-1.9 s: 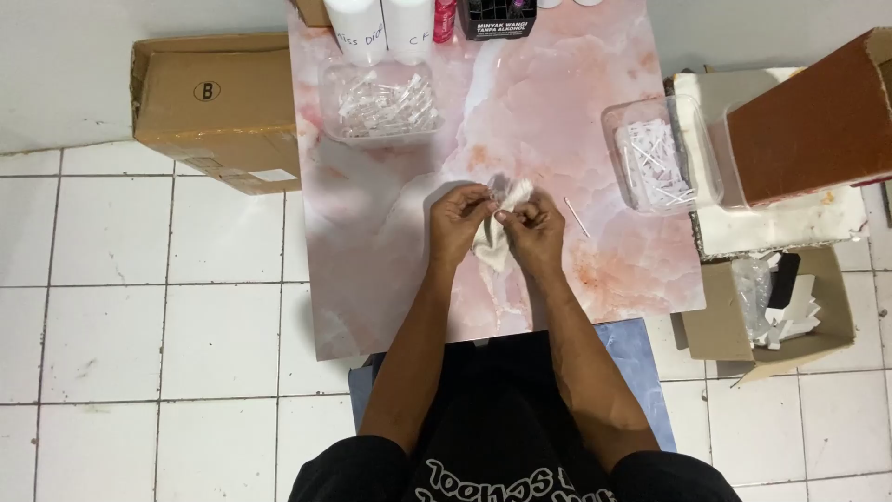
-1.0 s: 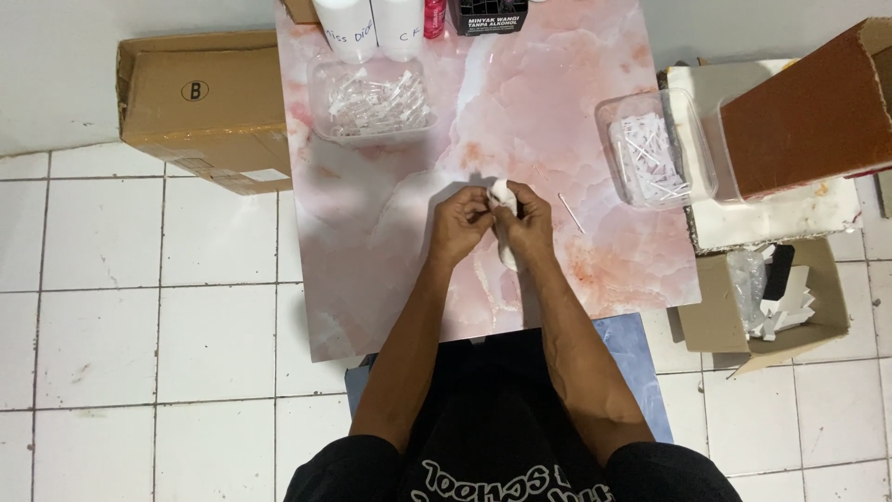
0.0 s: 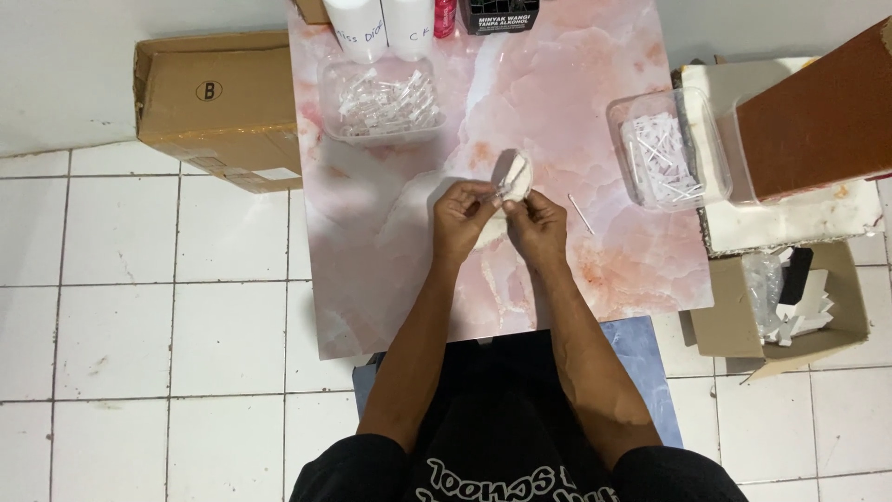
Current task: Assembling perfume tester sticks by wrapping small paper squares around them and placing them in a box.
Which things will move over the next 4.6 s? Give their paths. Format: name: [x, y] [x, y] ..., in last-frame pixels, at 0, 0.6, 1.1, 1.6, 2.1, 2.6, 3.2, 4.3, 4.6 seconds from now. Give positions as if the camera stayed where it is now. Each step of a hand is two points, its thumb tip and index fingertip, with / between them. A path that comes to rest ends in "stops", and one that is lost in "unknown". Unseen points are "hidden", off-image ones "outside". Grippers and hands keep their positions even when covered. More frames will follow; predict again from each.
cream cloth square: [509, 192] [496, 212] [507, 201] [508, 187] [523, 178] stops
small clear glass vial: [498, 198] [486, 187] [494, 186] [472, 190] [419, 173] [377, 94] hidden hidden hidden
left hand: [503, 198]/[492, 187] [491, 193]/[485, 176] [498, 200]/[492, 182] [481, 201]/[463, 171] [428, 175]/[417, 159] [334, 104]/[333, 83] [374, 112]/[375, 87] [530, 204]/[537, 189] [547, 205]/[551, 188]
right hand: [500, 198]/[503, 194] [479, 222]/[482, 224] [504, 202]/[492, 204] [489, 209]/[498, 199] [428, 175]/[429, 158] [395, 99]/[396, 85] [389, 92]/[383, 77] [538, 201]/[532, 196] [574, 206]/[569, 201]

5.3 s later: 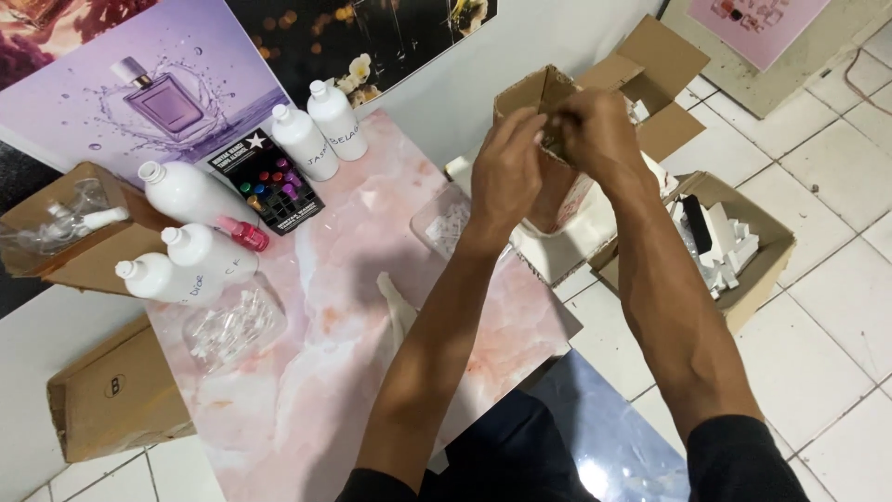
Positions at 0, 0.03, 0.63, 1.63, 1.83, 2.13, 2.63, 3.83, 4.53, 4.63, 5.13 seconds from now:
cream cloth square: [399, 314] [399, 314] [399, 314] [399, 314] [399, 314] [399, 314] [399, 314] [385, 327] [403, 320] [395, 333] [403, 313]
small clear glass vial: hidden hidden hidden hidden [531, 113] [459, 204] [349, 359] [355, 372] [329, 384] [336, 379] [301, 363]
left hand: [527, 139]/[542, 117] [533, 131]/[548, 109] [541, 134]/[536, 142] [533, 93]/[544, 72] [512, 103]/[507, 85] [458, 210]/[446, 192] [359, 360]/[352, 354] [370, 364]/[363, 359] [358, 392]/[345, 367] [362, 379]/[351, 362] [302, 358]/[306, 351]
right hand: [560, 125]/[548, 118] [556, 134]/[543, 127] [561, 142]/[570, 150] [552, 148]/[548, 137] [538, 119]/[523, 82] [460, 215]/[447, 191] [351, 360]/[339, 356] [361, 357]/[372, 332] [354, 377]/[369, 360] [336, 384]/[349, 376] [377, 315]/[378, 309]

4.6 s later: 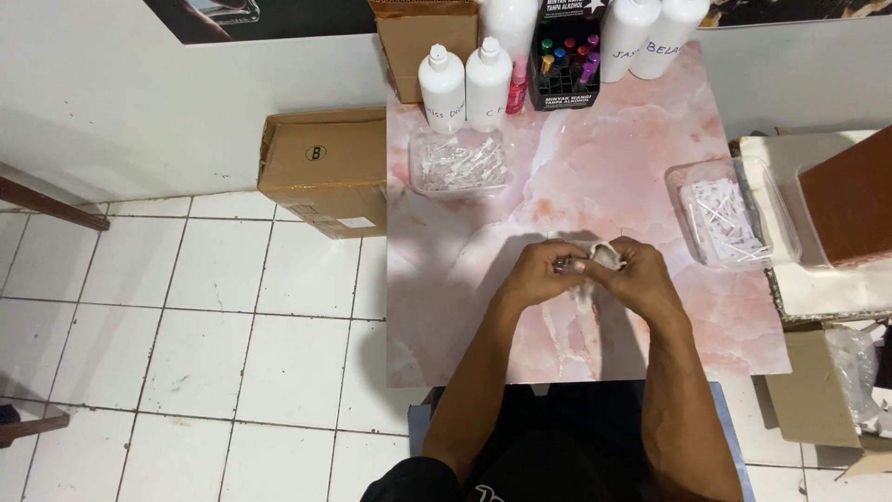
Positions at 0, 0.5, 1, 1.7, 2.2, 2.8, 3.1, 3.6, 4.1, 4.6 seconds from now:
cream cloth square: [601, 261] [605, 248] [544, 262] [536, 253] [584, 261] [534, 270] [545, 267] [541, 264] [552, 259] [557, 266]
small clear glass vial: [566, 264] [528, 231] hidden hidden [525, 245] hidden hidden hidden hidden hidden
left hand: [593, 278]/[590, 258] [538, 227]/[534, 224] [557, 266]/[551, 247] [543, 261]/[530, 236] [533, 246]/[528, 232] [546, 263]/[542, 251] [547, 260]/[541, 249] [548, 261]/[542, 245] [545, 255]/[558, 242] [563, 260]/[557, 246]
right hand: [574, 267]/[588, 268] [633, 234]/[636, 228] [553, 248]/[550, 240] [542, 269]/[545, 242] [597, 268]/[590, 243] [542, 258]/[546, 250] [558, 264]/[555, 255] [549, 266]/[553, 251] [563, 254]/[562, 250] [571, 249]/[569, 244]

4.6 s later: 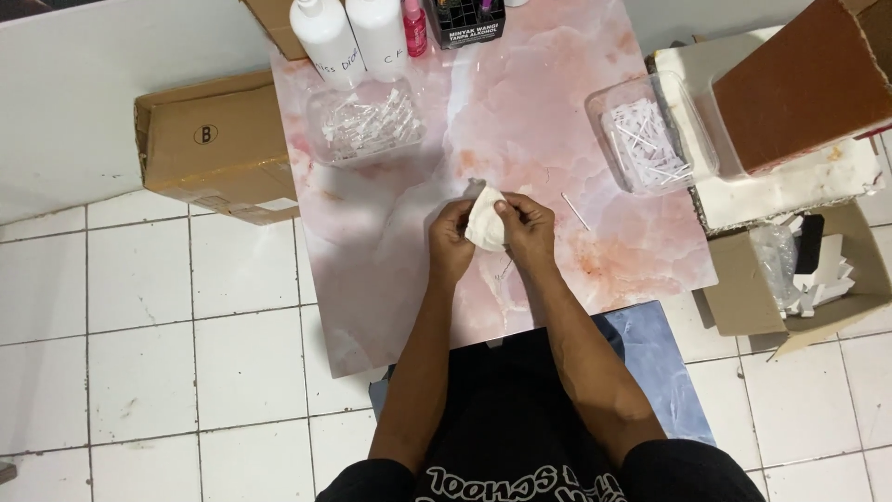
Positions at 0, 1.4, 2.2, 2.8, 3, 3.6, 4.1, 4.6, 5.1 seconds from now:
cream cloth square: [486, 222] [482, 213] [538, 207] [490, 206] [516, 208] [505, 210] [486, 229] [532, 200] [466, 235]
left hand: [490, 215]/[482, 201] [490, 216]/[481, 210] [489, 223]/[478, 206] [495, 225]/[491, 208] [487, 224]/[484, 205] [486, 221]/[480, 204] [476, 234]/[475, 220] [471, 222]/[465, 203] [476, 220]/[467, 195]
right hand: [498, 202]/[496, 196] [502, 201]/[497, 196] [564, 183]/[539, 181] [496, 213]/[487, 218] [542, 193]/[525, 190] [521, 201]/[506, 200] [521, 199]/[512, 192] [580, 186]/[561, 175] [489, 219]/[470, 211]

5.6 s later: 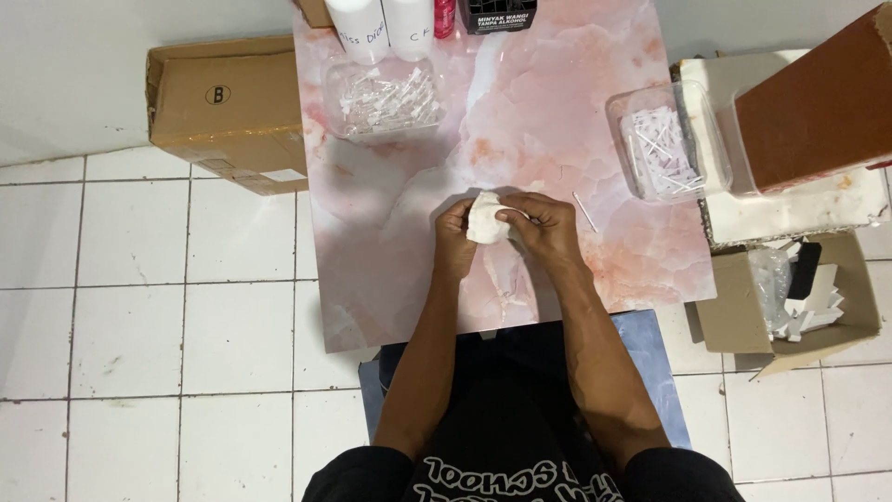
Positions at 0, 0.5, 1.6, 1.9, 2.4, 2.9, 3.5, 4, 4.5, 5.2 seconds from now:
cream cloth square: [488, 219] [488, 209] [499, 217] [495, 219] [500, 232] [492, 209] [471, 215] [489, 212] [494, 227] [500, 223]
left hand: [497, 217]/[487, 199] [491, 216]/[483, 199] [489, 206]/[486, 195] [485, 209]/[487, 189] [476, 209]/[479, 194] [495, 214]/[488, 197] [493, 213]/[480, 188] [496, 210]/[493, 198] [477, 199]/[483, 206] [490, 212]/[491, 202]
right hand: [496, 216]/[498, 202] [502, 201]/[508, 188] [502, 205]/[505, 197] [492, 216]/[498, 203] [496, 210]/[511, 211] [516, 191]/[496, 191] [487, 207]/[483, 201] [501, 212]/[498, 194] [494, 218]/[499, 202] [505, 216]/[501, 203]

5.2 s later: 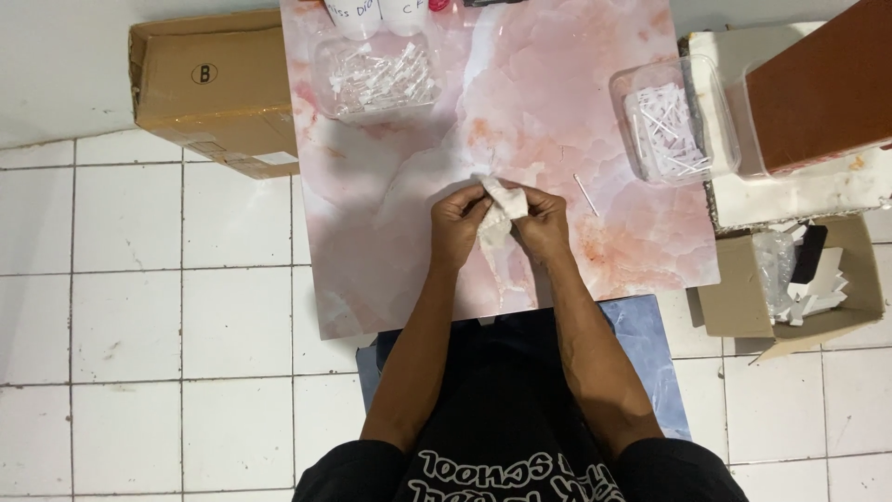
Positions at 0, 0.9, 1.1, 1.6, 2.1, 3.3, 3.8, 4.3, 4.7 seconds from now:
cream cloth square: [500, 208] [536, 193] [504, 205] [494, 193] [510, 166] [531, 76] stops
white plastic tester stick: [587, 194] [587, 194] [587, 194] [587, 194] [587, 194] [516, 206] [497, 201] [495, 211] [486, 200]
right hand: [506, 201]/[501, 187] [498, 218]/[495, 216] [485, 209]/[492, 192] [491, 186]/[491, 196] [521, 157]/[513, 163] [523, 208]/[524, 212] [506, 207]/[509, 210] [492, 218]/[489, 210] [494, 208]/[487, 204]

